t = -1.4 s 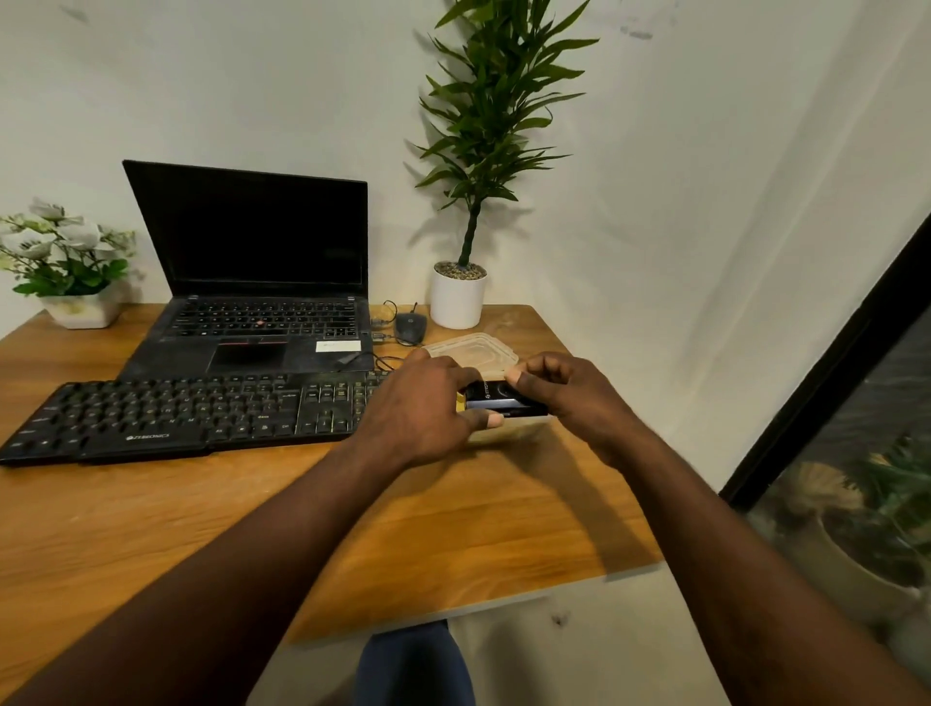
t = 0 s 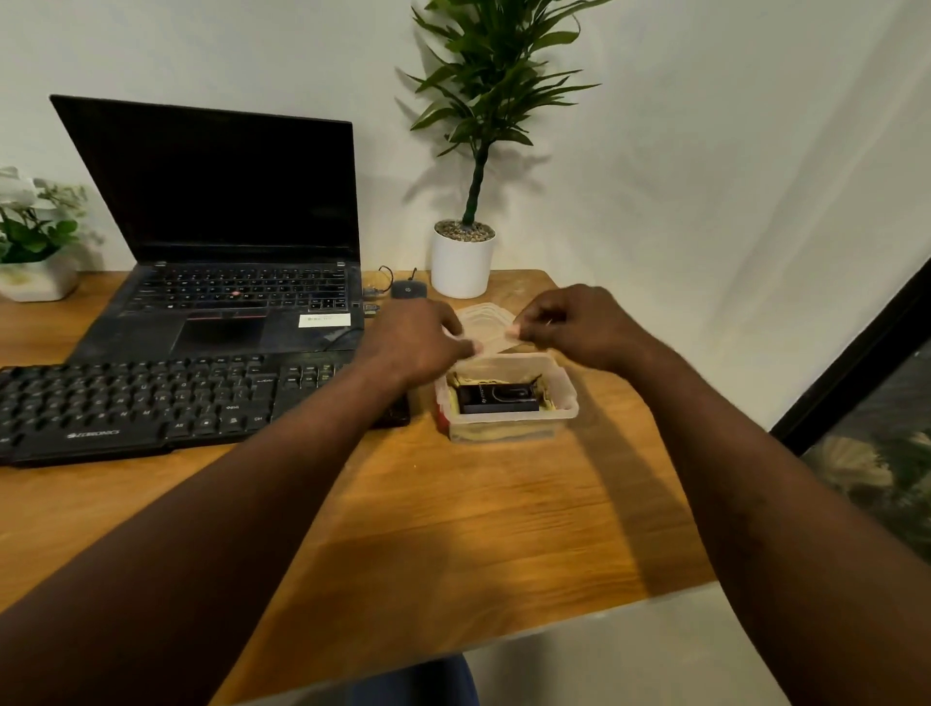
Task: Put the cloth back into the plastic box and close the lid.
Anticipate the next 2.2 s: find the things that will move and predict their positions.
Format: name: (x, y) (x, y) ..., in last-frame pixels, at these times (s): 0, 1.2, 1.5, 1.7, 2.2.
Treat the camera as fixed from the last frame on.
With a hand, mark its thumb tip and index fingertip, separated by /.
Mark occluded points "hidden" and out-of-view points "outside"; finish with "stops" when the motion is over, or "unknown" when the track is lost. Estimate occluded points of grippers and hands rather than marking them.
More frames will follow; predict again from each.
translucent plastic lid: (484, 329) (500, 322) (507, 380) stops
left hand: (479, 343)/(458, 333) (453, 361)/(422, 291) (477, 428)/(435, 349) (477, 446)/(443, 367) (469, 433)/(449, 387)
right hand: (513, 333)/(518, 330) (573, 332)/(562, 320) (594, 387)/(566, 368) (576, 394)/(571, 373) (572, 391)/(568, 369)

